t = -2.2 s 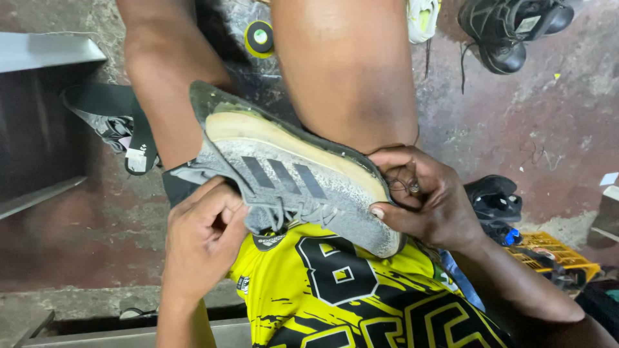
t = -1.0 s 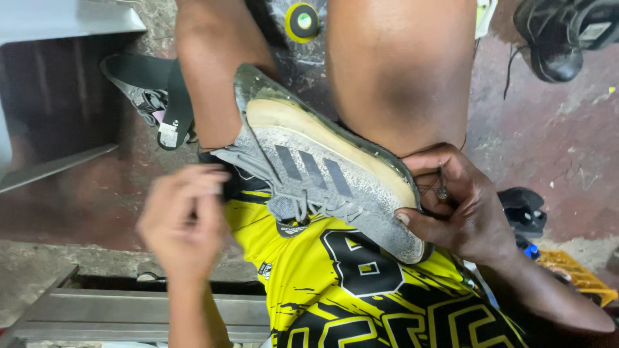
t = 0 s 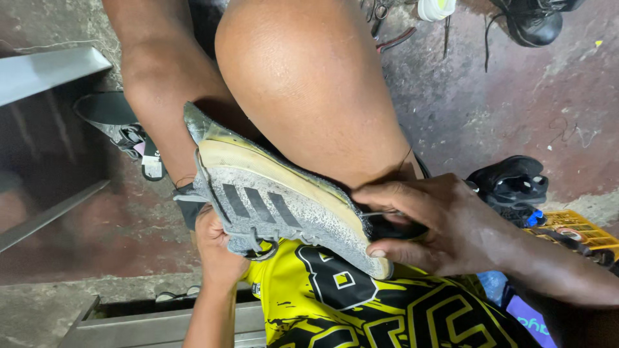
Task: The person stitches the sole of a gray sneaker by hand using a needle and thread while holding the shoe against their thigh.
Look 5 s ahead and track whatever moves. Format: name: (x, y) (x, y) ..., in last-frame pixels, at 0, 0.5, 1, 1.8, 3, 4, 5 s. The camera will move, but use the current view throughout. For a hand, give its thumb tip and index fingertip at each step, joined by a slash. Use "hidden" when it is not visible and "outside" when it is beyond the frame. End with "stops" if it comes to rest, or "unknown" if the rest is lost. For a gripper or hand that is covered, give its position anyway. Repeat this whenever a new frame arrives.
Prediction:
gray sneaker: (280, 196) (282, 195) (276, 201) (285, 212) (267, 208) (276, 201) (289, 197)
stitching awl with wooden handle: (395, 217) (425, 193) (369, 203) (414, 206) (375, 216) hidden (403, 208)
black thread: (404, 164) (402, 141) (411, 158) (179, 180) stops
left hand: (257, 215)/(258, 212) (264, 231)/(264, 208) (245, 217)/(236, 226) (337, 236)/(342, 188) (329, 237)/(325, 195) (265, 249)/(226, 231) (305, 219)/(296, 198)
right hand: (382, 250)/(369, 198) (422, 190)/(421, 208) (341, 212)/(363, 229) (439, 180)/(397, 204) (395, 221)/(360, 209) (408, 201)/(375, 197) (413, 207)/(373, 204)

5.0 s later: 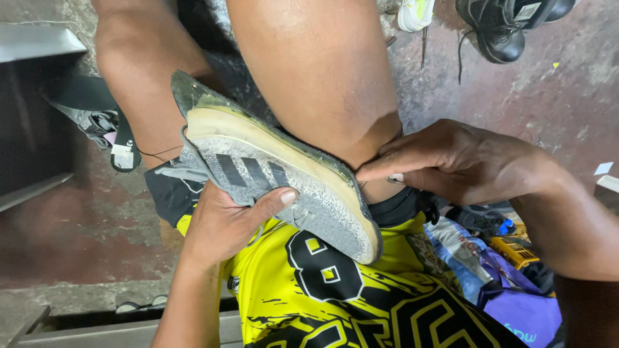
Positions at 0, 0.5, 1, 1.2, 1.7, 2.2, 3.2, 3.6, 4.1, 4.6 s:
gray sneaker: (276, 172) (278, 171) (281, 171) (278, 170) (271, 163) (272, 159) (264, 168) (265, 168) (265, 166) (262, 164)
stitching awl with wooden handle: (389, 181) (391, 182) hidden hidden hidden hidden (373, 192) (377, 192) (380, 188) (383, 185)
left hand: (292, 194)/(283, 174) (292, 200)/(285, 175) (312, 214)/(299, 180) (328, 209)/(301, 178) (331, 204)/(306, 174) (330, 202)/(310, 176) (289, 222)/(283, 207) (290, 222)/(284, 204) (299, 225)/(291, 203) (249, 252)/(224, 215)
right hand: (398, 181)/(361, 177) (403, 183)/(365, 181) (422, 198)/(368, 176) (416, 201)/(363, 178) (400, 204)/(368, 180) (411, 227)/(369, 181) (389, 199)/(374, 193) (390, 198)/(378, 191) (388, 186)/(376, 181) (386, 181)/(378, 176)

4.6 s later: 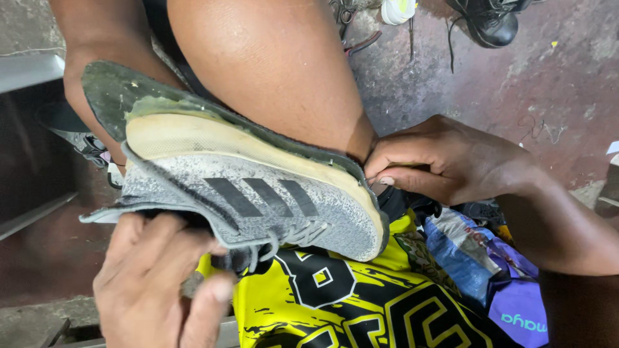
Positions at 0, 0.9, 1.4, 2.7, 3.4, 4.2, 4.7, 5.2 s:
gray sneaker: (247, 176) (242, 177) (244, 186) (239, 174) (237, 163) (232, 175) (225, 175) (233, 168)
stitching awl with wooden handle: (379, 187) (369, 188) hidden hidden hidden (374, 173) (399, 167) (370, 182)
left hand: (238, 274)/(210, 234) (230, 235)/(230, 219) (241, 250)/(244, 227) (259, 199)/(263, 180) (266, 199)/(266, 180) (248, 217)/(245, 191) (159, 248)/(154, 229) (372, 189)/(371, 173)
right hand: (382, 182)/(373, 178) (378, 187)/(367, 181) (407, 200)/(368, 189) (359, 198)/(347, 185) (374, 193)/(361, 180) (371, 196)/(405, 165) (379, 178)/(415, 163) (375, 215)/(391, 186)

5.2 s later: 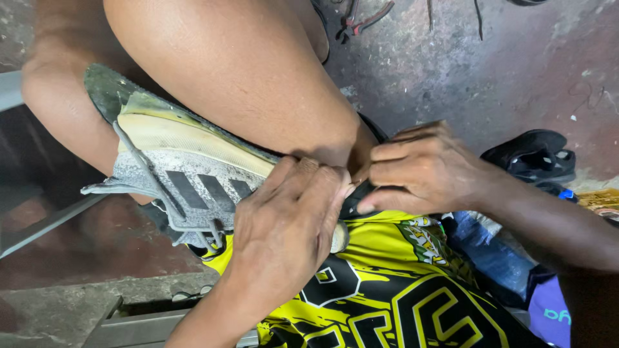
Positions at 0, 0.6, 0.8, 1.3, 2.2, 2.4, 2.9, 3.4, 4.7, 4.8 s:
gray sneaker: (213, 169) (203, 171) (214, 169) (210, 171) (206, 176) (198, 171) (215, 168) (209, 170) (221, 176) (213, 176)
stitching awl with wooden handle: (360, 179) (419, 158) (437, 155) (443, 102) (373, 175) (352, 191) (353, 179) (350, 181) (363, 176) (341, 183)
black thread: (356, 180) (377, 172) (385, 172) (369, 142) (347, 177) (334, 185) (345, 172) (348, 180) (357, 175) (367, 143)
left hand: (344, 190)/(341, 173) (327, 203)/(348, 147) (340, 229)/(364, 161) (351, 232)/(347, 122) (181, 227)/(164, 207) (168, 227)/(160, 202) (153, 216)/(162, 217) (156, 219)/(127, 268) (218, 215)/(219, 202) (212, 212)/(214, 207)
right hand: (364, 213)/(383, 183) (399, 170)/(392, 180) (403, 168)/(395, 168) (441, 111)/(445, 110) (362, 197)/(340, 155) (322, 229)/(310, 162) (318, 214)/(313, 160) (315, 217)/(310, 168) (326, 228)/(310, 150) (329, 230)/(317, 167)

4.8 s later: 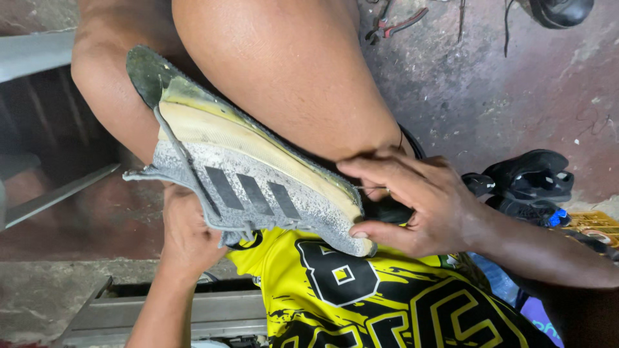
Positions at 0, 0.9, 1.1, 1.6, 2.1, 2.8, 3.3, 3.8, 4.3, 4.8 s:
gray sneaker: (251, 169) (255, 171) (264, 177) (254, 166) (273, 177) (272, 186) (266, 164) (264, 156) (268, 155) (250, 157)
stitching awl with wooden handle: (379, 188) (389, 141) (377, 155) (417, 147) (395, 152) (410, 165) (412, 172) (383, 206) (385, 203) hidden
black thread: (395, 147) (391, 131) (395, 129) (376, 174) (378, 128) (381, 160) (171, 182) stops
left hand: (239, 203)/(241, 199) (258, 220)/(257, 191) (243, 210)/(239, 204) (257, 241)/(214, 204) (324, 219)/(304, 185) (327, 218)/(307, 185) (322, 208)/(300, 171) (315, 209)/(298, 171) (325, 207)/(305, 170) (328, 212)/(309, 177)
right hand: (361, 233)/(355, 168) (368, 158)/(379, 176) (349, 162)/(367, 187) (385, 156)/(379, 159) (363, 170)/(357, 165) (370, 178)/(369, 172) (417, 171)/(396, 159) (395, 213)/(372, 196) (403, 210)/(373, 191) (398, 209)/(373, 189)

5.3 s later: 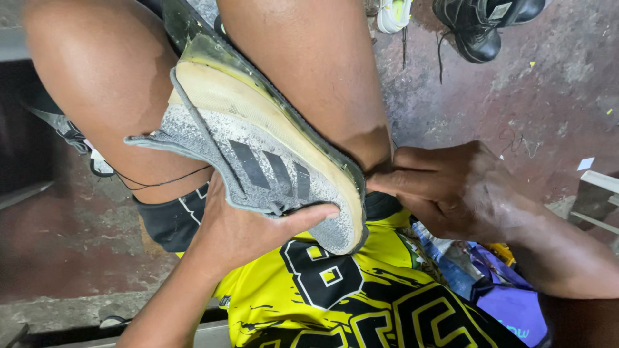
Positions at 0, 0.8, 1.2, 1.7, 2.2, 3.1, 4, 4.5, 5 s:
gray sneaker: (261, 147) (262, 152) (250, 154) (253, 156) (259, 153) (262, 150) (290, 159) (272, 157) (257, 158)
stitching awl with wooden handle: hidden (433, 207) (371, 185) (373, 184) hidden hidden (422, 170) (415, 182) (370, 191)
black thread: (162, 183) (162, 183) (162, 183) (162, 183) (162, 183) (162, 183) (144, 199) (222, 194) (141, 195)
left hand: (331, 213)/(303, 174) (327, 214)/(301, 183) (314, 214)/(296, 188) (316, 214)/(299, 180) (335, 207)/(319, 174) (345, 198)/(322, 167) (223, 226)/(201, 199) (201, 213)/(212, 207) (251, 233)/(262, 201)
right hand: (398, 195)/(375, 183) (406, 207)/(375, 189) (412, 227)/(380, 194) (406, 220)/(378, 193) (410, 203)/(379, 181) (378, 196)/(384, 185) (399, 180)/(397, 170) (393, 191)/(380, 183) (382, 190)/(374, 186)

